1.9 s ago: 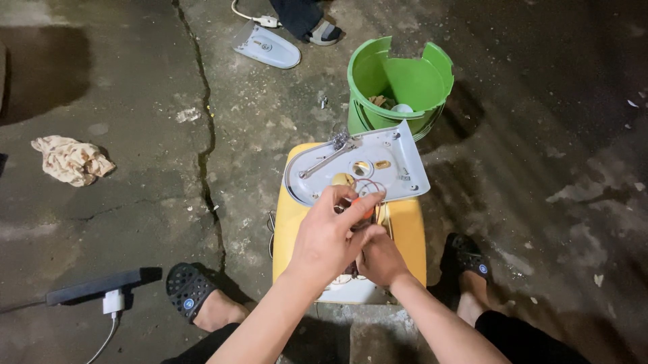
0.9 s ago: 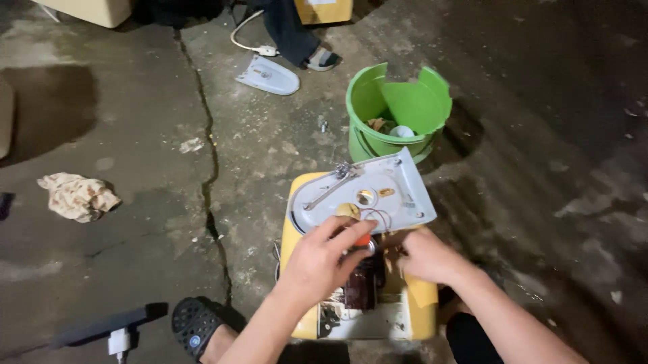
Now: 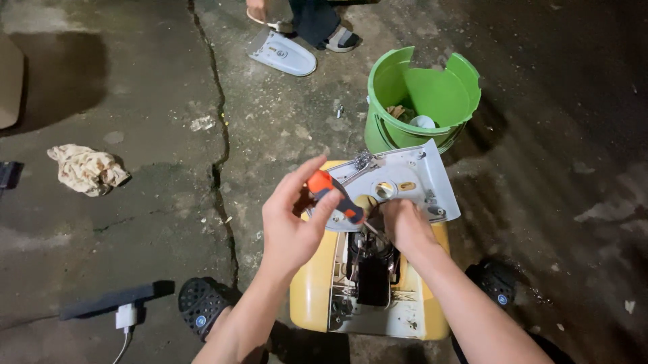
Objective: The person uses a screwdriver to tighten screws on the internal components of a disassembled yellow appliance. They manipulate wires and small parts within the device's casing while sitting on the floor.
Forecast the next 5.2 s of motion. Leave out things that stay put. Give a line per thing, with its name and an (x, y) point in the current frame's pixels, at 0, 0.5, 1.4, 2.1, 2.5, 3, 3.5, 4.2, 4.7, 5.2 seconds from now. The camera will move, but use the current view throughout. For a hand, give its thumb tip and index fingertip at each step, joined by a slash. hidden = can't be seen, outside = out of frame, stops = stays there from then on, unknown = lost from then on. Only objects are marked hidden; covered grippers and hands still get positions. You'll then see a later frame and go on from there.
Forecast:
orange and black screwdriver: (342, 201) (305, 188) (343, 233) (337, 231) (305, 213) (310, 267) (328, 288) (350, 295) (340, 289) (329, 284)
left hand: (338, 197)/(324, 159) (281, 165)/(262, 137) (386, 233)/(381, 219) (370, 225)/(371, 221) (334, 205)/(322, 192) (309, 241)/(255, 217) (333, 267)/(273, 247) (362, 274)/(311, 249) (348, 265)/(300, 243) (336, 261)/(287, 239)
right hand: (387, 220)/(388, 215) (390, 204)/(386, 195) (396, 226)/(395, 182) (382, 223)/(378, 187) (387, 219)/(378, 198) (405, 268)/(399, 256) (430, 284)/(423, 240) (430, 286)/(417, 246) (429, 291)/(409, 252) (429, 290)/(404, 245)

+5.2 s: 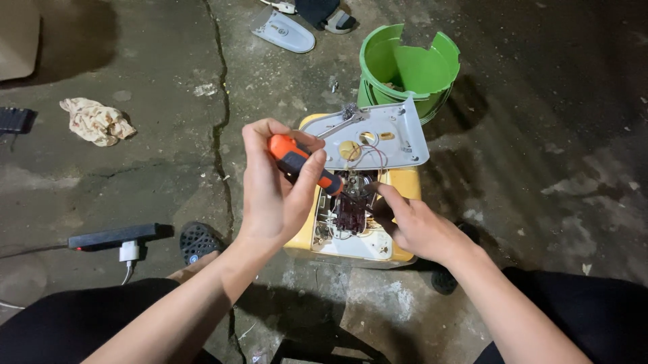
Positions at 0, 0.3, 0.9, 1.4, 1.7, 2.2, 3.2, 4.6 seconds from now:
orange and black screwdriver: (313, 170) (316, 171) (364, 203) (360, 201) (365, 211) (365, 209) (367, 216) hidden
left hand: (319, 152)/(285, 133) (328, 156)/(293, 134) (370, 222)/(369, 189) (360, 221)/(361, 195) (362, 227)/(364, 203) (365, 225)/(362, 202) (365, 231)/(365, 212) (363, 229)/(363, 208)
right hand: (397, 228)/(379, 191) (404, 231)/(374, 190) (360, 238)/(359, 236) (354, 234)/(353, 234) (359, 234)/(357, 235) (358, 237)/(358, 237) (370, 258)/(368, 252) (369, 263)/(365, 248)

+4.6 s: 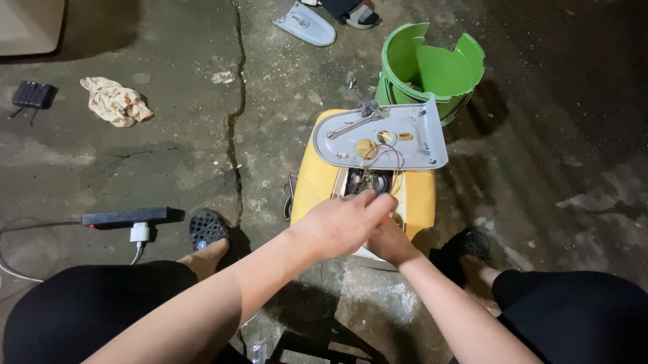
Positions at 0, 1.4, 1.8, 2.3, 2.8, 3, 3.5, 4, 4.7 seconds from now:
left hand: (376, 230)/(378, 209) (369, 217)/(390, 194) (378, 217)/(383, 201) (374, 210)/(390, 191) (373, 209)/(385, 196) (380, 212)/(387, 197) (377, 210)/(385, 199) (383, 211)/(396, 203) (379, 212)/(386, 203)
right hand: (375, 265)/(372, 249) (417, 217)/(387, 171) (367, 227)/(368, 208) (365, 224)/(366, 198) (370, 225)/(368, 175) (379, 226)/(373, 186) (382, 221)/(380, 204) (374, 225)/(374, 207) (373, 222)/(376, 203)

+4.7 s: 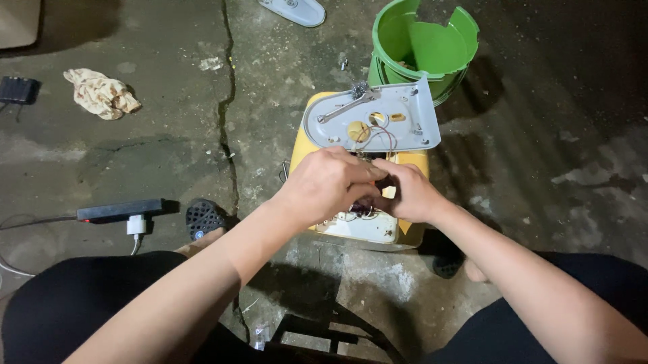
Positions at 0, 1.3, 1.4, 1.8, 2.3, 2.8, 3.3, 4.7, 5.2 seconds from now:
left hand: (372, 191)/(379, 181) (369, 191)/(371, 184) (369, 190)/(370, 186) (366, 184)/(371, 173) (368, 187)/(371, 170) (368, 193)/(378, 175) (370, 190)/(378, 174) (370, 189)/(379, 164) (367, 189)/(378, 163)
right hand: (368, 202)/(370, 183) (372, 202)/(368, 190) (366, 205)/(366, 187) (380, 240)/(371, 217) (381, 226)/(353, 211) stops

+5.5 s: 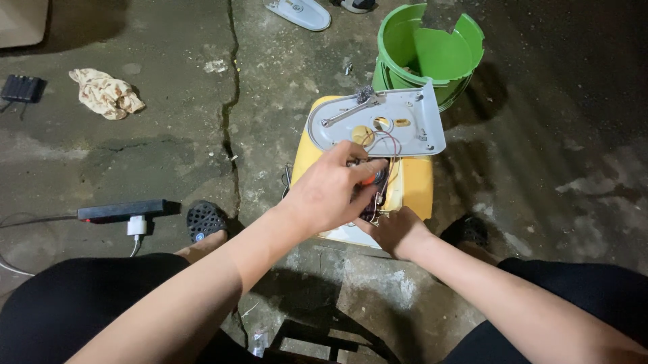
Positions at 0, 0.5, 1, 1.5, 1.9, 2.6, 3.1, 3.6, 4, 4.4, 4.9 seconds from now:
orange and black screwdriver: (368, 181) (369, 180) (371, 179) (373, 179) (378, 184) (385, 193) (387, 194) (381, 190) stops
left hand: (370, 190)/(381, 166) (374, 193)/(383, 170) (369, 189)/(385, 172) (370, 187)/(385, 166) (380, 194)/(386, 176) (390, 203)/(397, 189) (388, 199)/(397, 188) (388, 204)/(392, 179) (382, 203)/(389, 178) stops
right hand: (384, 237)/(355, 214) (385, 237)/(355, 216) (384, 239)/(356, 216) (391, 196)/(382, 150) (386, 205)/(370, 166) (379, 210)/(374, 191) (380, 211)/(375, 192) (379, 207)/(375, 189) (384, 204)/(374, 194) (377, 202)/(376, 196) (377, 204)/(375, 195)

